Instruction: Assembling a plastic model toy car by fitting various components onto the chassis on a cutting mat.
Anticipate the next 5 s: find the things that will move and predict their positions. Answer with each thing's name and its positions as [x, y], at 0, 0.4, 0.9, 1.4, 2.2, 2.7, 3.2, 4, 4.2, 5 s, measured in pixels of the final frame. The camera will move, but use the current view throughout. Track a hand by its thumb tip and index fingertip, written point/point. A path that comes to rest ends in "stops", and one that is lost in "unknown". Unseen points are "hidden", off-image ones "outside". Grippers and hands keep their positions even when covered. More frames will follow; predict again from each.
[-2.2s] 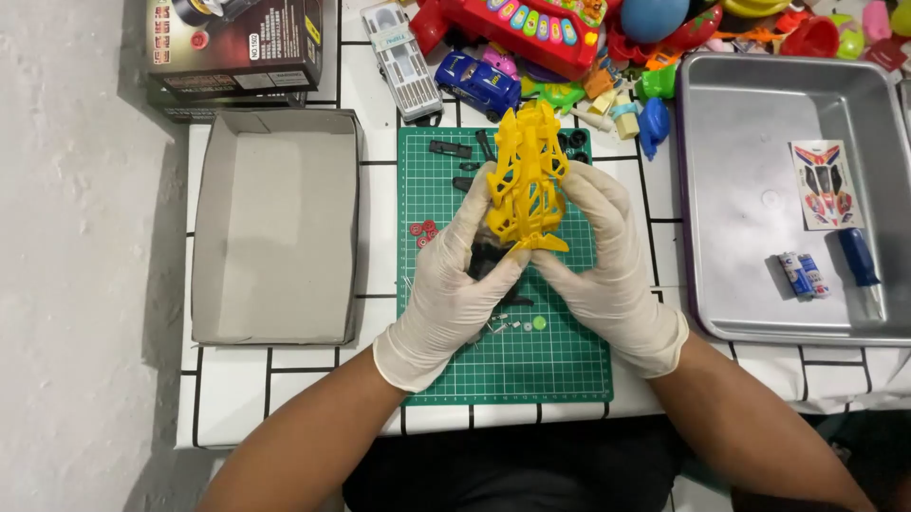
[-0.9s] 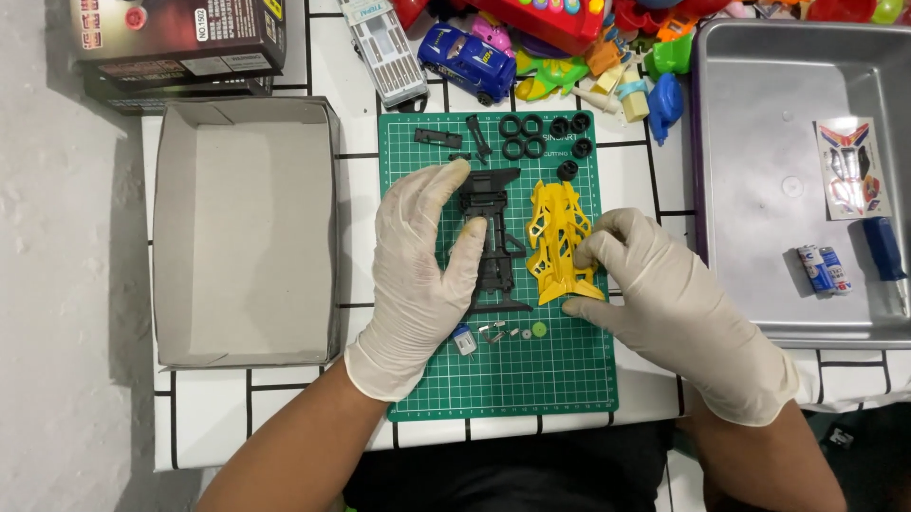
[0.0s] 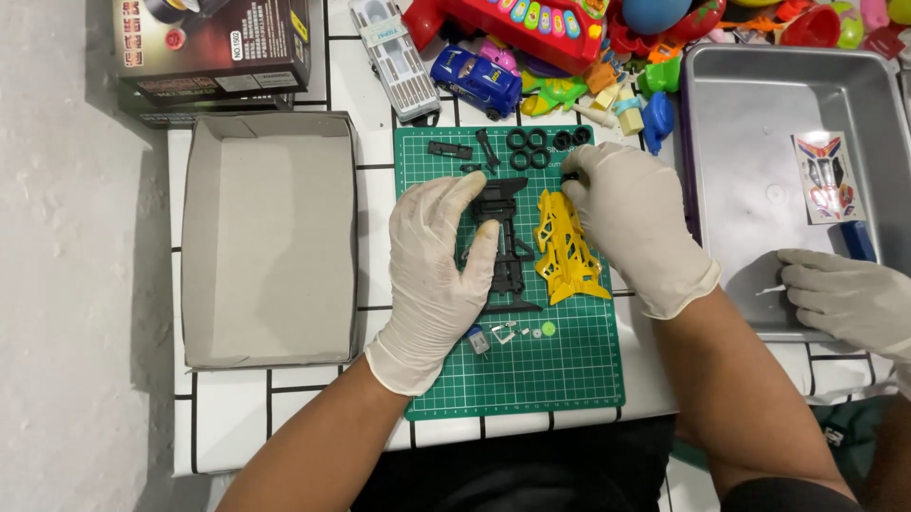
black wheel rim: [571, 175] [587, 152] [586, 151] [586, 150] [567, 158] stops
right hand: [572, 183]/[566, 171] [596, 151]/[588, 144] [619, 126]/[632, 106] [580, 159]/[580, 133] [586, 167]/[579, 152] [577, 165]/[574, 158] [599, 171]/[594, 154] [587, 163]/[586, 133] [586, 162]/[583, 134] [581, 165]/[567, 139]

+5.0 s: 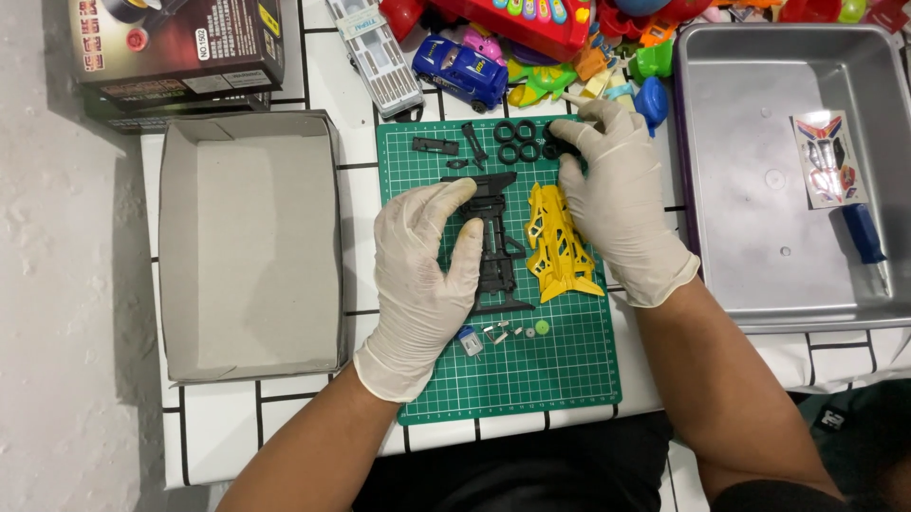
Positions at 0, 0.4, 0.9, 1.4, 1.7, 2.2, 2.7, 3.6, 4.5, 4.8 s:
left hand: [473, 221]/[472, 189] [473, 220]/[473, 188] [473, 219]/[472, 188] [473, 220]/[473, 190] [473, 220]/[473, 191] [473, 220]/[473, 191] [456, 214]/[450, 180] [377, 336]/[264, 215] [371, 330]/[428, 302] [364, 337]/[406, 307]
right hand: [571, 157]/[555, 130] [559, 157]/[554, 131] [566, 157]/[560, 131] [588, 150]/[572, 126] [586, 150]/[570, 126] [584, 150]/[570, 127] [594, 145]/[581, 121] [597, 150]/[665, 73] [589, 151]/[570, 175] [601, 156]/[593, 202]

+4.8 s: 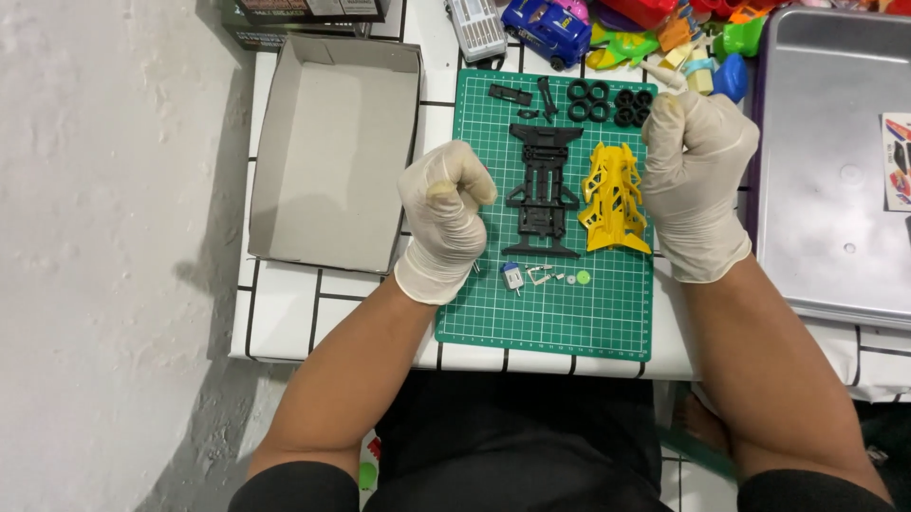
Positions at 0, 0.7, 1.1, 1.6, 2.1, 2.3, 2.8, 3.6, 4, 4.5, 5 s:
small red roller: hidden hidden [487, 171] [542, 118] [570, 139] [565, 142] [589, 124] [580, 126] stops
left hand: [441, 196]/[469, 208] [488, 119]/[499, 115] [472, 164]/[470, 164] [537, 117]/[545, 106] [566, 136]/[573, 117] [555, 131]/[564, 106] [545, 194]/[540, 134] [545, 197]/[538, 142] [545, 197]/[538, 142] [549, 195]/[542, 135] [508, 117]/[523, 88]
right hand: [674, 95]/[656, 149] [667, 90]/[646, 76] [659, 97]/[638, 86] [603, 114]/[602, 94] [563, 148]/[572, 123] [566, 145]/[572, 122] [589, 125]/[587, 111] [584, 124]/[579, 110] [588, 137]/[607, 130] [598, 123]/[609, 111] [534, 155]/[540, 154]

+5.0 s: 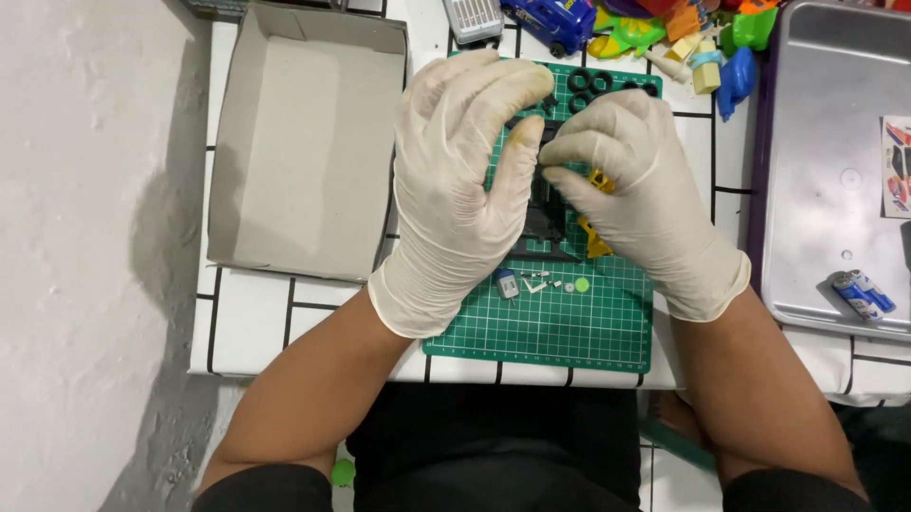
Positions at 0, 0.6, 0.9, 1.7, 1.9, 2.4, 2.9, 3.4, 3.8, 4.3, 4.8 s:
black car chassis: [545, 203] [545, 203] [545, 203] [545, 203] [545, 203] [545, 203] [545, 203] [545, 203] [545, 203] [545, 203] [555, 178]
tiny metal screw: hidden hidden hidden [587, 131] [581, 133] [579, 136] [585, 142] [603, 111] [601, 111] stops
left hand: [525, 120]/[540, 83] [446, 98]/[470, 60] [446, 95]/[472, 61] [579, 127]/[579, 119] [571, 127]/[574, 125] [569, 126]/[572, 129] [578, 132]/[577, 132] [565, 169]/[544, 71] [545, 180]/[542, 88] [545, 182]/[545, 88] [539, 180]/[550, 73]
right hand: [538, 157]/[546, 156] [478, 184]/[460, 182] [488, 177]/[474, 181] [598, 124]/[590, 121] [588, 132]/[580, 124] [578, 143]/[582, 130] [585, 150]/[580, 142] [608, 113]/[611, 111] [606, 112]/[609, 111] [604, 114]/[607, 110] [597, 109]/[603, 108]

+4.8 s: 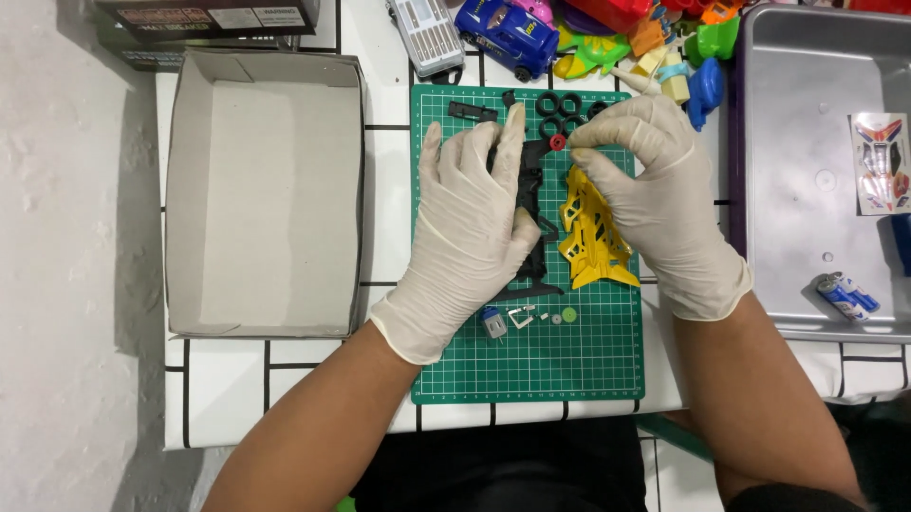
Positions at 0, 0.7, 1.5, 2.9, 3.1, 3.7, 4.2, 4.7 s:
black car chassis: [532, 210] [528, 211] [526, 214] [532, 216] [536, 217] [539, 213] [544, 217] [549, 221]
left hand: [517, 215]/[518, 110] [529, 216]/[529, 111] [532, 218]/[533, 114] [536, 216]/[534, 111] [535, 219]/[533, 113] [528, 218]/[527, 111] [518, 223]/[535, 114] [513, 216]/[531, 107]
right hand: [569, 143]/[575, 143] [569, 135]/[573, 138] [569, 134]/[574, 134] [570, 137]/[574, 138] [569, 137]/[577, 136] [577, 142]/[583, 135] [575, 142]/[584, 141] [645, 124]/[633, 106]

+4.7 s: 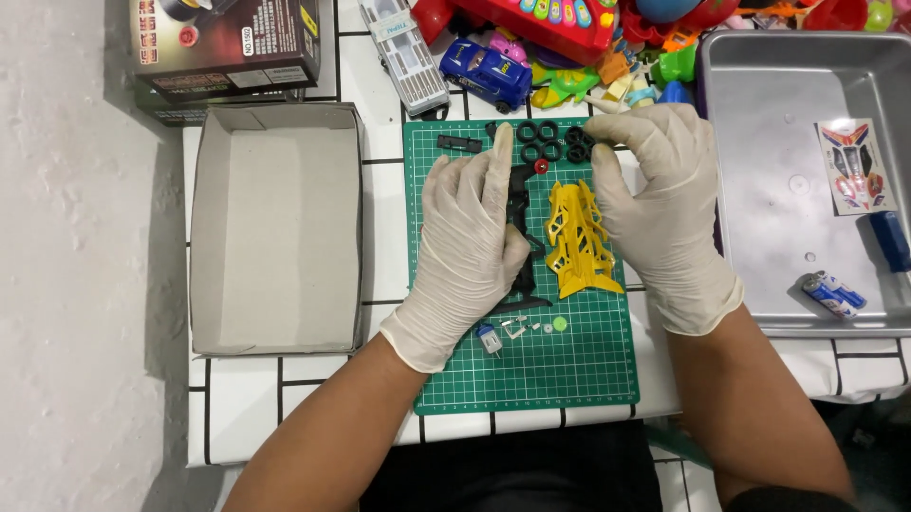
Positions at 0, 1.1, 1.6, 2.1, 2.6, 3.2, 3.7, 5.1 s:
black car chassis: [524, 232] [438, 323] [438, 323] [438, 323] [517, 243] [511, 222] [514, 223] [395, 229]
small red roller: hidden hidden [429, 248] [445, 208] [460, 169] [436, 182] [435, 183] [363, 213]
left hand: [500, 232]/[502, 135] [411, 224]/[396, 161] [367, 252]/[386, 198] [415, 238]/[427, 197] [529, 269]/[508, 215] [528, 262]/[517, 225] [528, 265]/[518, 232] [324, 229]/[319, 162]
right hand: [607, 142]/[593, 128] [541, 170]/[571, 165] [432, 240]/[435, 225] [469, 225]/[457, 236] [482, 171]/[467, 161] [463, 183]/[445, 169] [462, 182]/[448, 172] [390, 253]/[391, 281]

